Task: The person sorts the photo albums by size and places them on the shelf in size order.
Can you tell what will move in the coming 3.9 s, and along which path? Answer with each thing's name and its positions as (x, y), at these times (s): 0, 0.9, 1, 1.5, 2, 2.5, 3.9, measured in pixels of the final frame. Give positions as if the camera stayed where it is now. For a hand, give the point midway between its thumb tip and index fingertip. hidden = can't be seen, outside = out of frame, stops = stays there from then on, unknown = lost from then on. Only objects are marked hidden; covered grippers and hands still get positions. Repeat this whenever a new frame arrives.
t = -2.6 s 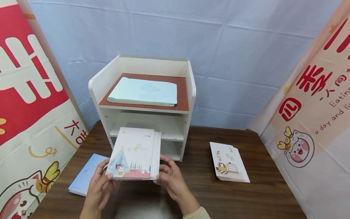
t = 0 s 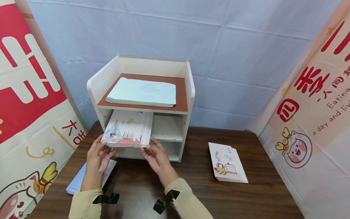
left hand: (110, 137) (109, 137) (109, 137) (111, 138) (111, 138) (120, 150) (146, 164)
right hand: (153, 142) (152, 143) (152, 143) (152, 144) (152, 144) (154, 150) (170, 165)

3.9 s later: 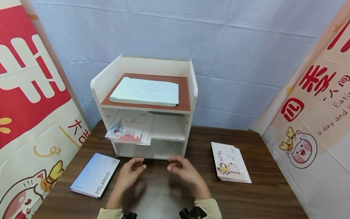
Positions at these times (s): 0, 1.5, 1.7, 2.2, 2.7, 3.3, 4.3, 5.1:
left hand: (149, 163) (173, 178) (177, 179) (183, 179) (189, 176) (198, 180) (209, 183) (220, 180)
right hand: (172, 165) (189, 174) (191, 175) (195, 174) (203, 173) (212, 173) (224, 175) (240, 175)

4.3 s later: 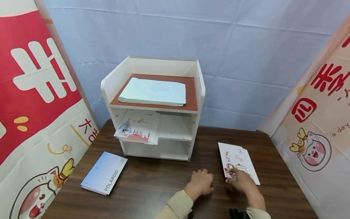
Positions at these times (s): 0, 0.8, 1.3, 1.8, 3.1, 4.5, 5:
stack of albums with yellow armchair cover: (238, 163) (238, 163) (238, 163) (237, 163) (238, 163) (237, 166) (236, 170)
left hand: (216, 184) (227, 181) (232, 178) (230, 174) (232, 170) (227, 168) (224, 173)
right hand: (232, 176) (248, 177) (257, 173) (260, 175) unknown

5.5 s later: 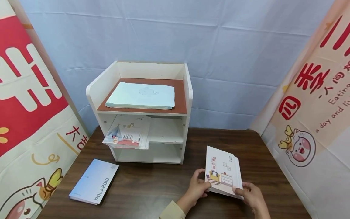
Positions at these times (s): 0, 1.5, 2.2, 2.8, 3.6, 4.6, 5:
stack of albums with yellow armchair cover: (224, 173) (208, 177) (201, 179) (191, 177) (180, 171) (164, 164) (161, 162)
left hand: (212, 178) (195, 187) (187, 191) (177, 189) (165, 185) (150, 181) (146, 179)
right hand: (241, 186) (229, 192) (222, 194) (214, 191) (205, 187) (190, 179) (187, 175)

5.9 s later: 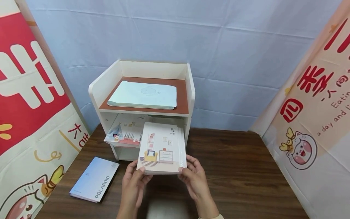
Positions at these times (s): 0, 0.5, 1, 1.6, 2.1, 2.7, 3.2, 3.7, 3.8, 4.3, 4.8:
stack of albums with yellow armchair cover: (161, 147) (162, 140) (163, 136) (163, 132) stops
left hand: (147, 163) (148, 155) (150, 149) (151, 144) (150, 143) (151, 146) (153, 146) (156, 150) (157, 152) (157, 158) (156, 164)
right hand: (186, 163) (185, 155) (185, 149) (185, 144) (185, 145) (185, 144) (185, 145) (182, 152) (181, 153) (176, 160) (169, 166)

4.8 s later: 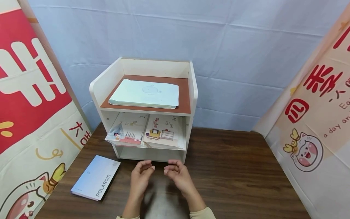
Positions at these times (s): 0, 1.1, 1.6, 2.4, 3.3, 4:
left hand: (157, 164) (136, 175) (127, 176) (114, 173) (99, 173) (90, 174)
right hand: (170, 167) (156, 186) (153, 186) (144, 187) (133, 194) (131, 183)

